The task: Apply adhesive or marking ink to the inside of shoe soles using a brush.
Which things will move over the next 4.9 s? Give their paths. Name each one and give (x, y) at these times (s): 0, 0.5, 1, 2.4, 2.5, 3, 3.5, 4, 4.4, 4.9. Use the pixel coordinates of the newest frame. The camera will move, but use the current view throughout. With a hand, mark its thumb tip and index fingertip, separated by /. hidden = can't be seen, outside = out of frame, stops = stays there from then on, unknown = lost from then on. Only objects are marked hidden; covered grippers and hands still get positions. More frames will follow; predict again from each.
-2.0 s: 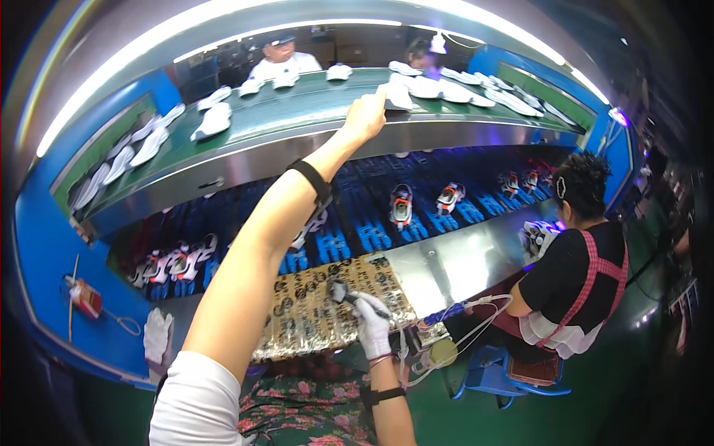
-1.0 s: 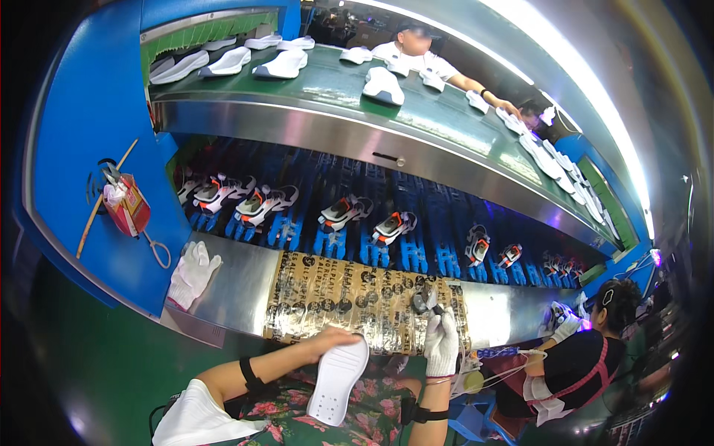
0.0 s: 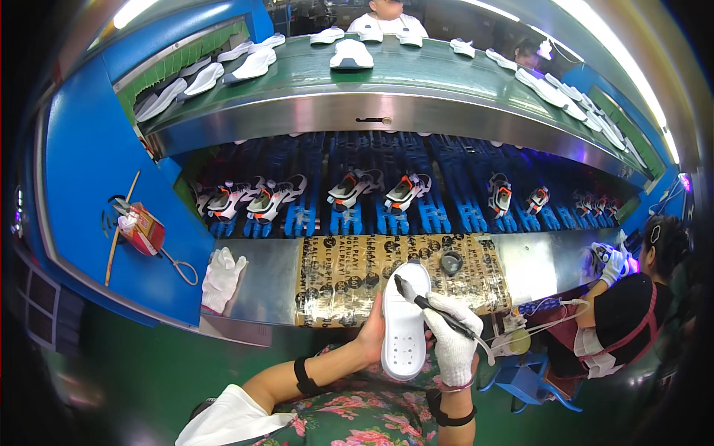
black-handled glue brush: (430, 307) (425, 311) (432, 294) (392, 339) (405, 331) (394, 343) (415, 349) (394, 335) (388, 337) (441, 321)
white shoe sole: (405, 321) (398, 318) (409, 323) (383, 293) (384, 301) (392, 290) (391, 271) (405, 285) (417, 301) (392, 265)
left hand: (378, 290)/(421, 300) (367, 287)/(412, 292) (383, 293)/(428, 299) (356, 273)/(404, 289) (358, 267)/(410, 284) (359, 260)/(414, 283) (364, 241)/(418, 271) (383, 242)/(434, 278) (418, 257)/(431, 300) (373, 250)/(395, 244)
right hand: (427, 317)/(433, 302) (423, 318)/(428, 307) (420, 324)/(424, 307) (396, 348)/(397, 337) (403, 347)/(406, 333) (394, 355)/(395, 348) (403, 353)/(405, 344) (395, 359)/(394, 348) (395, 365)/(390, 354) (444, 323)/(445, 313)

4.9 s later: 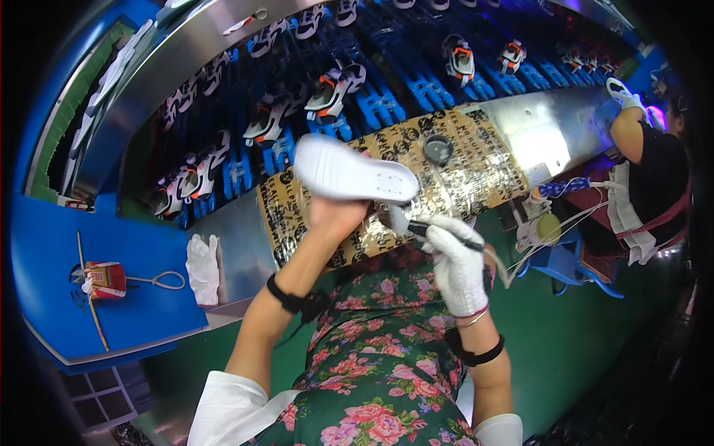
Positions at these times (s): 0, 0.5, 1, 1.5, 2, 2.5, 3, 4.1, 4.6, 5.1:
black-handled glue brush: (430, 231) (425, 223) (406, 201) (382, 243) (418, 239) (391, 291) (415, 266) (413, 286) (424, 268) (474, 233)
white shoe sole: (355, 175) (384, 231) (396, 233) (380, 211) (361, 189) (353, 186) (371, 179) (426, 178) (412, 174) (373, 166)
left hand: (325, 168)/(349, 150) (352, 245)/(406, 227) (360, 234)/(413, 227) (351, 225)/(400, 216) (332, 195)/(398, 178) (329, 189)/(402, 179) (328, 182)/(405, 176) (369, 179)/(429, 176) (371, 166)/(426, 175) (323, 169)/(386, 151)
right hand: (434, 233)/(433, 219) (425, 231)/(430, 211) (417, 245)/(407, 221) (400, 271)/(392, 253) (423, 262)/(422, 247) (394, 305)/(393, 300) (413, 279)/(417, 269) (412, 301)/(414, 293) (426, 279)/(427, 263) (478, 247)/(482, 231)

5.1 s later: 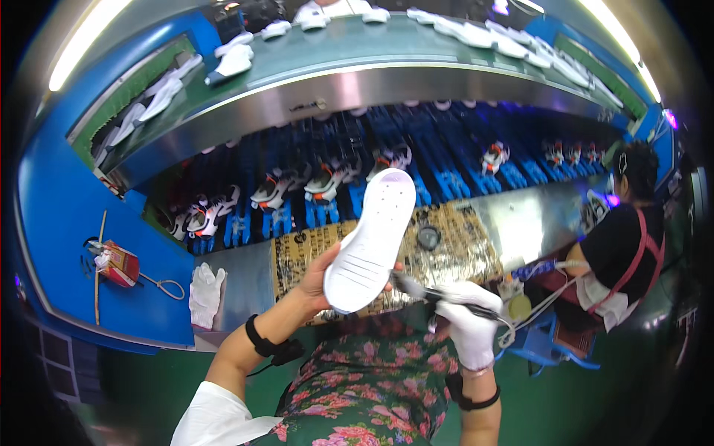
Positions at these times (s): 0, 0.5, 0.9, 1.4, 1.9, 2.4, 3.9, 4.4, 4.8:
black-handled glue brush: (441, 297) (431, 284) (440, 282) (455, 288) (466, 277) (433, 285) (407, 301) (425, 283) (413, 288)
white shoe sole: (371, 242) (297, 49) (291, 49) stops
white shoe sole: (465, 32) (465, 32) (465, 32) (468, 34) (363, 112) (370, 350) (397, 290) (396, 283) (389, 272)
left hand: (337, 235)/(383, 233) (261, 54)/(304, 45) (470, 67)/(443, 36) (479, 59)/(468, 47) (292, 101)/(289, 90) (381, 305)/(386, 312) (362, 265)/(410, 265) (360, 255)/(405, 251) (353, 249)/(401, 248)
right hand: (443, 307)/(446, 295) (432, 286)/(435, 277) (445, 286)/(449, 279) (457, 291)/(459, 284) (470, 281)/(474, 273) (437, 288)/(436, 275) (409, 306)/(407, 292) (416, 304)/(419, 293) (410, 308)/(411, 299)

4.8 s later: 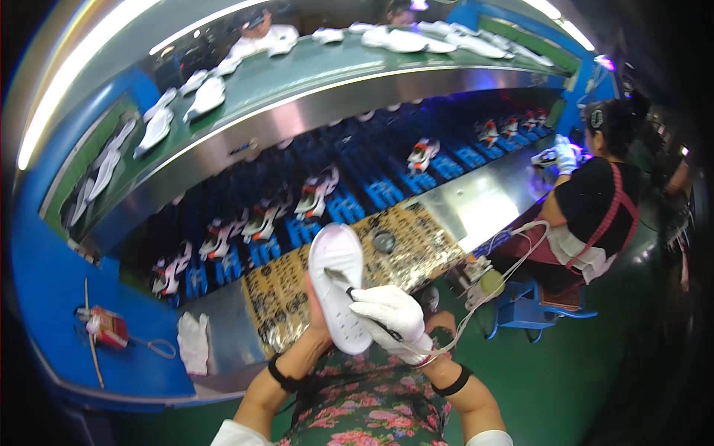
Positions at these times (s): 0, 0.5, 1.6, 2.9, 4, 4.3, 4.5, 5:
black-handled glue brush: (359, 298) (349, 326) (349, 328) (376, 296) (365, 291) (377, 289) (362, 312) (371, 304)
white shoe sole: (339, 288) (332, 278) (356, 281) (348, 309) (352, 306) (353, 293) (352, 285) (346, 273)
left hand: (301, 273)/(347, 262) (297, 268)/(355, 265) (320, 244)/(375, 268) (333, 316)/(371, 305) (333, 309)/(366, 303) (329, 294)/(364, 286) (325, 287)/(367, 272) (317, 274)/(363, 259)
right hand: (363, 317)/(360, 309) (358, 336)/(356, 328) (359, 347)/(353, 341) (380, 302)/(381, 288) (373, 315)/(368, 304) (379, 309)/(376, 298) (374, 323)/(373, 314) (376, 324)/(374, 318)

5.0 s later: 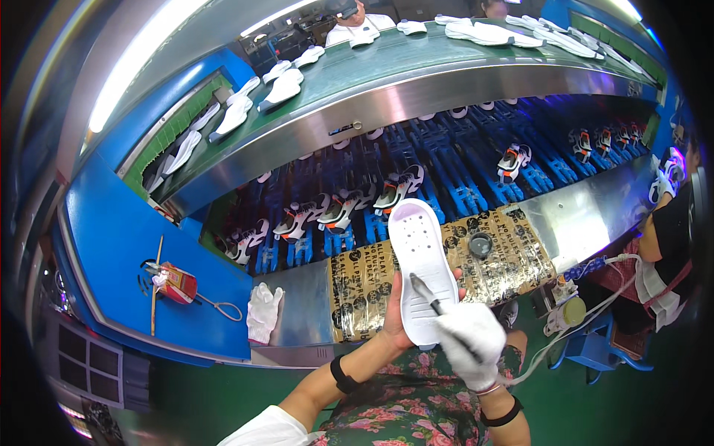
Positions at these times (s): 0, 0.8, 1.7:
black-handled glue brush: (440, 310) (427, 333) (438, 320)
white shoe sole: (423, 273) (433, 247) (468, 257)
left hand: (394, 269)/(443, 261) (402, 242)/(457, 244) (433, 239)/(474, 251)
right hand: (439, 331)/(439, 324) (435, 342)/(436, 335) (445, 350)/(439, 342)

